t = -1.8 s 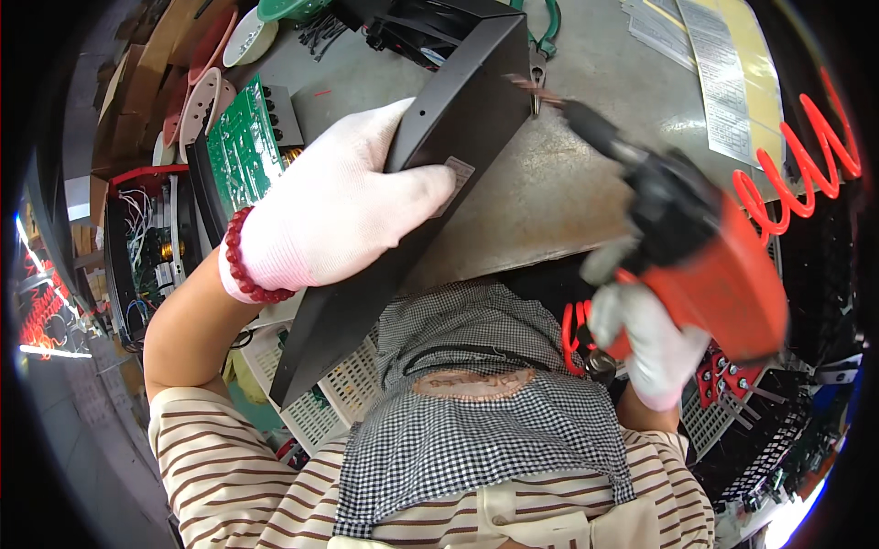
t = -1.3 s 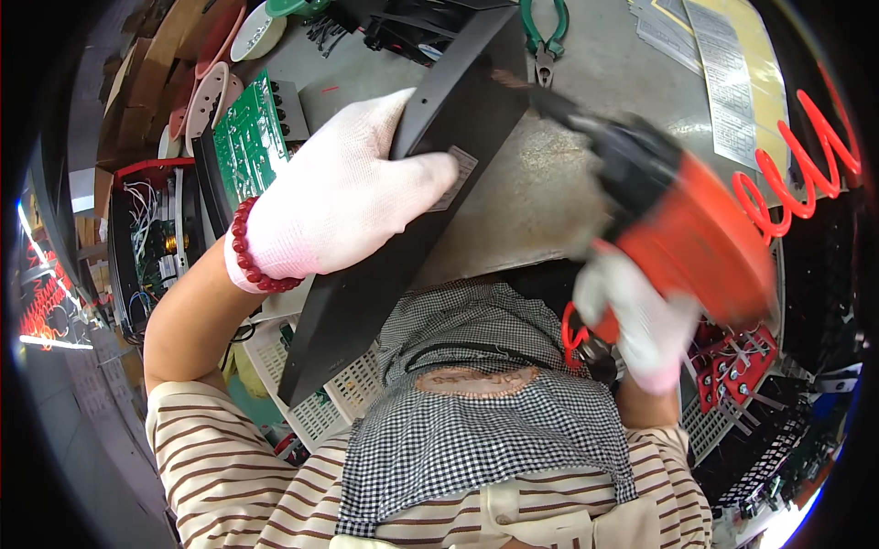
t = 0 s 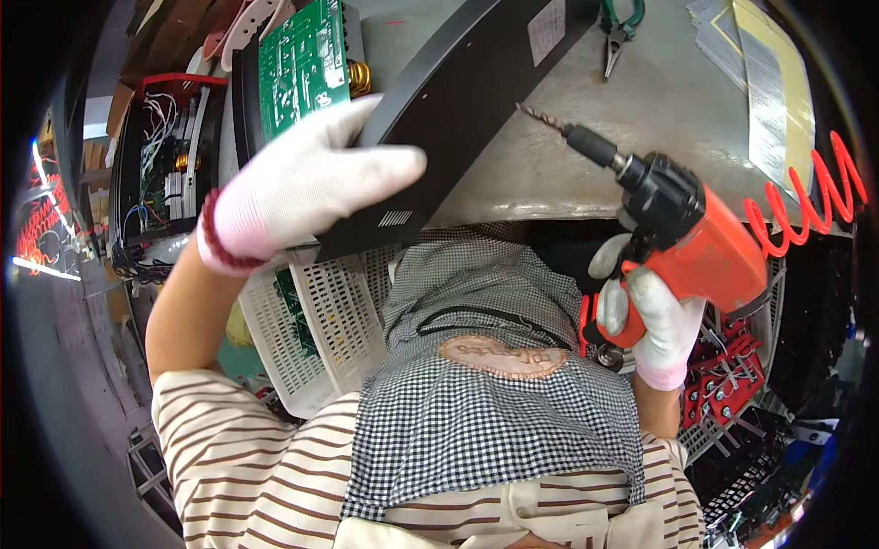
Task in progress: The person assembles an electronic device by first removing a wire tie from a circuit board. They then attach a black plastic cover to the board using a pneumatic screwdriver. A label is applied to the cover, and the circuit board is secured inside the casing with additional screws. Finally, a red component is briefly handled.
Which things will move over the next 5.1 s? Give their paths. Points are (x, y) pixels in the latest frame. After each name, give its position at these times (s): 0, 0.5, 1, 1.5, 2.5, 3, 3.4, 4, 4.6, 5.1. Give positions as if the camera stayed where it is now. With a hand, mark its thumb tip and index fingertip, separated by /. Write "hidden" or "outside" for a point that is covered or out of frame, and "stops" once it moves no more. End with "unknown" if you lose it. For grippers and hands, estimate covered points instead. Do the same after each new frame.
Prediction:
black metal casing with fan: (474, 89) (463, 98) (467, 96) (487, 73) (517, 69) (549, 81) (550, 82) (576, 82) (510, 25) (515, 82)
red pneumatic screwdriver: (684, 233) (690, 264) (708, 293) (721, 201) (675, 10) (582, 18) stops
green circuit board with black side panel: (302, 66) (302, 66) (302, 66) (302, 66) (302, 66) (302, 66) (302, 66) (302, 66) (304, 78) (398, 80)
left hand: (427, 160)/(434, 120) (410, 182)/(419, 156) (414, 179)/(423, 157) (415, 152)/(425, 146) (452, 95)/(472, 106) (466, 78)/(493, 102) outside outside/(574, 6) (308, 102)/(317, 92) (364, 118)/(399, 95)
right hand: (628, 273)/(621, 237) (597, 300)/(602, 226) (590, 297)/(583, 265) (686, 221)/(673, 175) (613, 42)/(634, 21) outside outside outside (405, 196)/(379, 168) (547, 98)/(521, 26)

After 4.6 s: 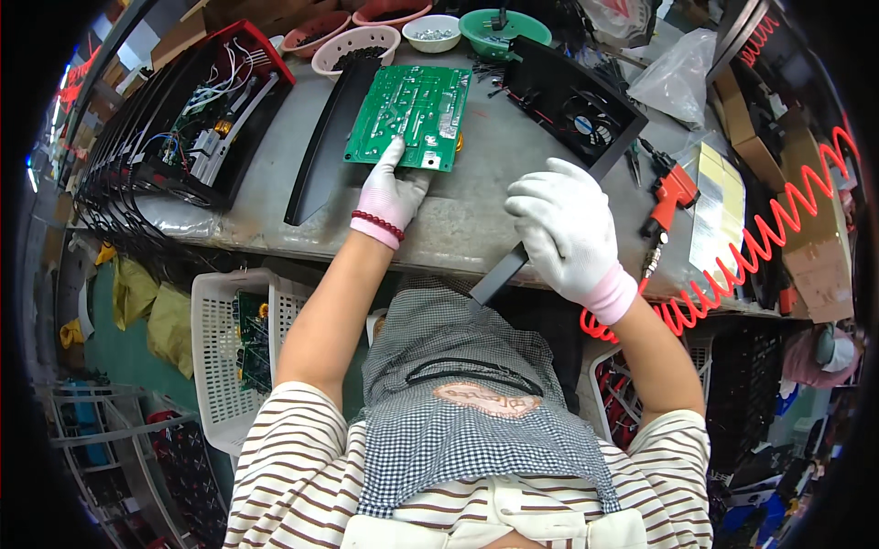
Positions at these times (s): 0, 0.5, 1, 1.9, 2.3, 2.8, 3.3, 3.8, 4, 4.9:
black metal casing with fan: (604, 158) (584, 188) (595, 195) (595, 195) (595, 195) (595, 195) (595, 195) (595, 195) (591, 200) (583, 222)
red pneumatic screwdriver: (673, 185) (673, 185) (671, 180) (673, 186) (683, 189) (729, 241) (709, 224) (697, 213) (721, 202) (688, 138)
green circuit board with black side panel: (408, 118) (496, 158) (500, 163) (500, 163) (500, 163) (500, 163) (500, 163) (500, 163) (500, 163) (507, 161)
small black screw: hidden hidden hidden hidden (447, 56) (563, 120) (567, 144) (561, 141) (628, 105) (632, 115)
left hand: (399, 139)/(403, 136) (466, 173)/(488, 168) (375, 42)/(374, 21) (356, 24)/(357, 24) (433, 48)/(459, 63) (563, 117)/(574, 123) (563, 148)/(569, 145) (575, 201)/(559, 184) (550, 256)/(539, 230) (452, 164)/(473, 165)
right hand: (522, 230)/(519, 205) (607, 201)/(608, 160) (655, 227)/(673, 208) (656, 219)/(678, 209) (680, 208)/(674, 213) (722, 278)/(671, 268) (692, 267)/(652, 248) (686, 237)/(657, 221) (717, 226)/(681, 212) (687, 148)/(663, 144)

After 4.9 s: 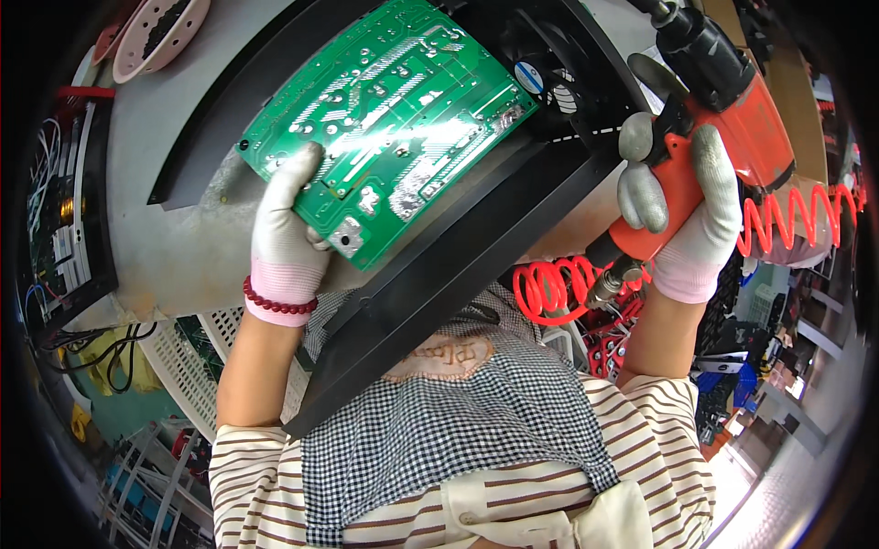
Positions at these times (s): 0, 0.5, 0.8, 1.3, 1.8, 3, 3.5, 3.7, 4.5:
red pneumatic screwdriver: (721, 117) (775, 160) (782, 157) (772, 140) (772, 143) (748, 118) (732, 101) (716, 76) (707, 142)
green circuit board with black side panel: (385, 124) (358, 145) (366, 142) (350, 133) (372, 143) (369, 149) (372, 148) (386, 136) (413, 139)
small black screw: (609, 28) (606, 28) (589, 98) (575, 93) (574, 126) (553, 131) (554, 127) (555, 120) hidden
left hand: (299, 161)/(334, 142) (204, 182)/(233, 154) (229, 193)/(255, 168) (192, 185)/(220, 154) (228, 210)/(251, 176) (252, 199)/(276, 173) (270, 181)/(292, 164) (293, 166)/(313, 157) (291, 258)/(312, 221)
right hand: (715, 131)/(664, 93) (775, 186)/(721, 154) (774, 209)/(753, 165) (767, 194)/(740, 154) (769, 196)/(745, 158) (734, 166)/(728, 124) (721, 164)/(723, 127) (720, 157)/(725, 127) (705, 214)/(669, 157)

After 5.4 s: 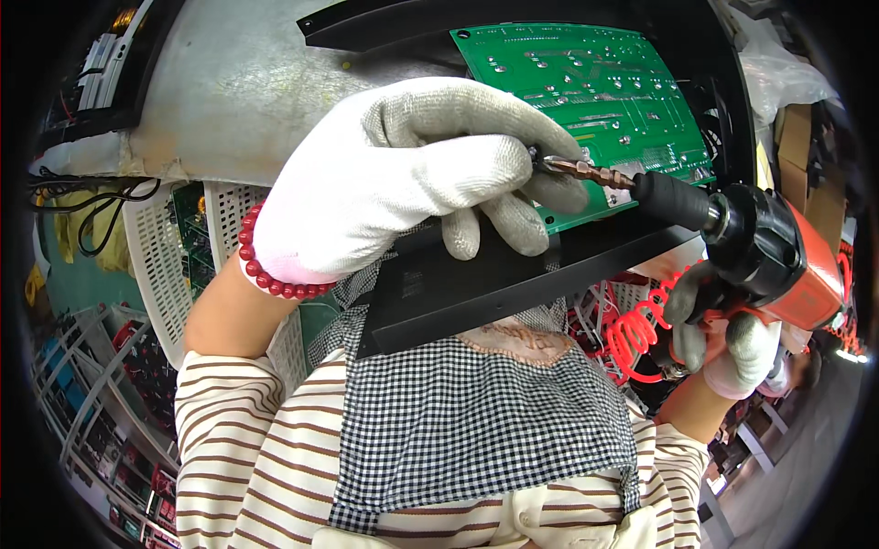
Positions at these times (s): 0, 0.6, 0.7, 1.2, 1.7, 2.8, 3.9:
black metal casing with fan: (584, 254) (584, 254) (584, 254) (584, 254) (584, 254) (614, 213) (580, 148)
red pneumatic screwdriver: (772, 254) (773, 257) (781, 260) (790, 260) (785, 258) (820, 240) (669, 269)
green circuit board with black side panel: (591, 103) (591, 103) (591, 103) (590, 113) (599, 94) (608, 87) (615, 89)
small black screw: (534, 158) (546, 141) (568, 157) (564, 208) (574, 206) (542, 214) hidden
left hand: (531, 144)/(544, 146) (470, 96)/(459, 35) (405, 62)/(439, 72) (542, 96)/(562, 81) (574, 96)/(573, 68) (557, 106)/(545, 50) outside
right hand: (747, 314)/(709, 252) (731, 310)/(730, 245) (745, 309)/(744, 244) (769, 342)/(780, 264) (758, 303)/(764, 225) (805, 282)/(783, 215) (669, 320)/(624, 271)

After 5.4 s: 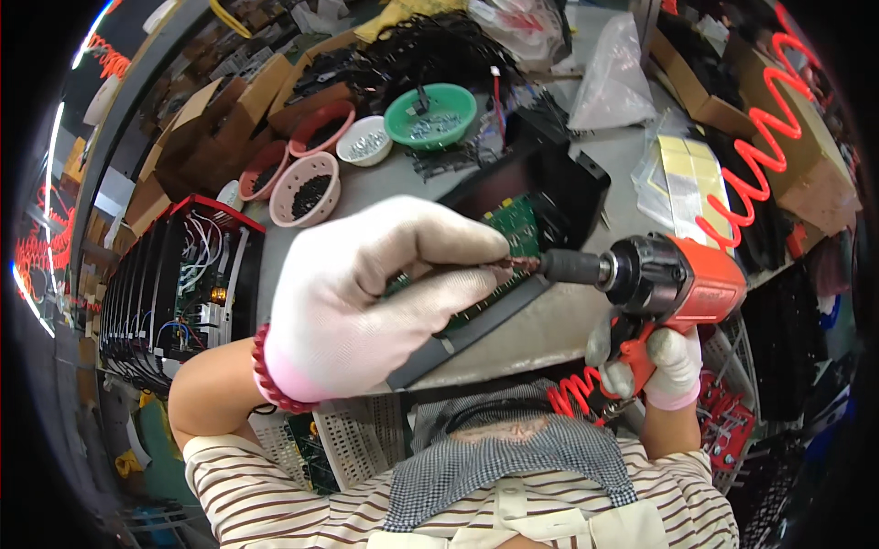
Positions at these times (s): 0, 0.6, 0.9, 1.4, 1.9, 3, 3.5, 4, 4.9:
black metal casing with fan: (529, 288) (529, 288) (516, 299) (517, 293) (521, 295) (524, 295) (531, 286) (486, 254) (472, 219)
red pneumatic screwdriver: (673, 281) (705, 257) (683, 178) (668, 187) (732, 176) (746, 124) (784, 124) (685, 220) (647, 200)
green circuit board with black side panel: (501, 240) (501, 240) (470, 265) (477, 287) (481, 290) (477, 290) (492, 284) (472, 228) (470, 202)
small black screw: (492, 265) (555, 134) (574, 90) (547, 102) (582, 146) (582, 179) (587, 177) hidden hidden
left hand: (471, 273)/(484, 249) (532, 154)/(525, 143) (534, 173)/(522, 157) (574, 205)/(575, 156) (575, 199)/(565, 163) (566, 216)/(564, 133) (518, 278)/(528, 207) (475, 164)/(472, 101) (641, 372)/(670, 340)
right hand: (658, 340)/(620, 277) (707, 291)/(660, 265) (683, 194)/(653, 187) (663, 204)/(635, 190) (729, 203)/(704, 203) (701, 265)/(708, 230) (730, 76)/(718, 83) (679, 213)/(674, 223) (665, 399)/(655, 395)

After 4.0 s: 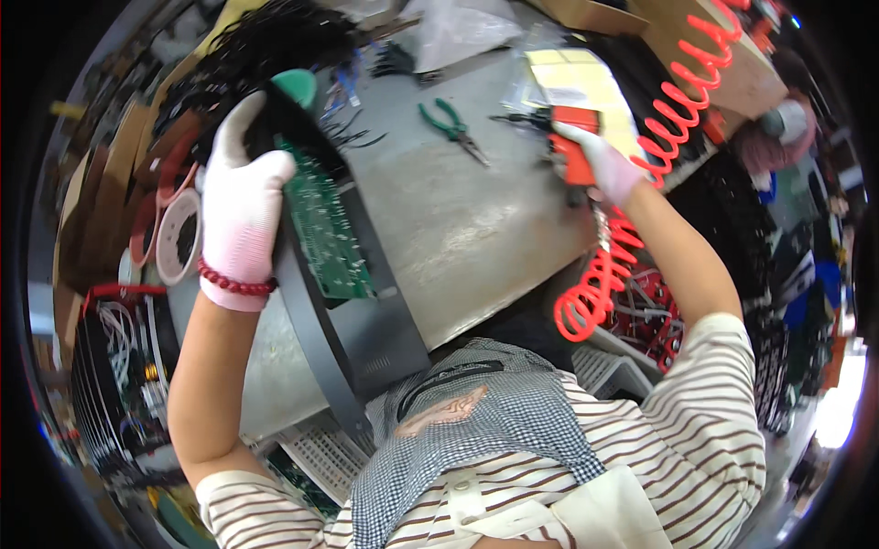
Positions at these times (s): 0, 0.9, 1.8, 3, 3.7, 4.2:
black metal casing with fan: (360, 240) (335, 210) stops
red pneumatic screwdriver: (570, 130) (528, 126) stops
green circuit board with black side panel: (323, 226) (313, 199) (313, 199) (313, 199) hidden hidden
red panel with terminals and wires: hidden hidden (598, 260) (654, 235) (441, 495) (430, 494)
left hand: (282, 166)/(266, 98) (568, 310)/(588, 267) (582, 265)/(583, 206) (590, 241)/(579, 214) (386, 503)/(394, 458) (378, 491)/(391, 459)
right hand: (559, 125)/(557, 137) (617, 310)/(606, 309) (566, 291)/(566, 292) (684, 309)/(690, 310) (583, 445)/(510, 451) (527, 461)/(488, 464)

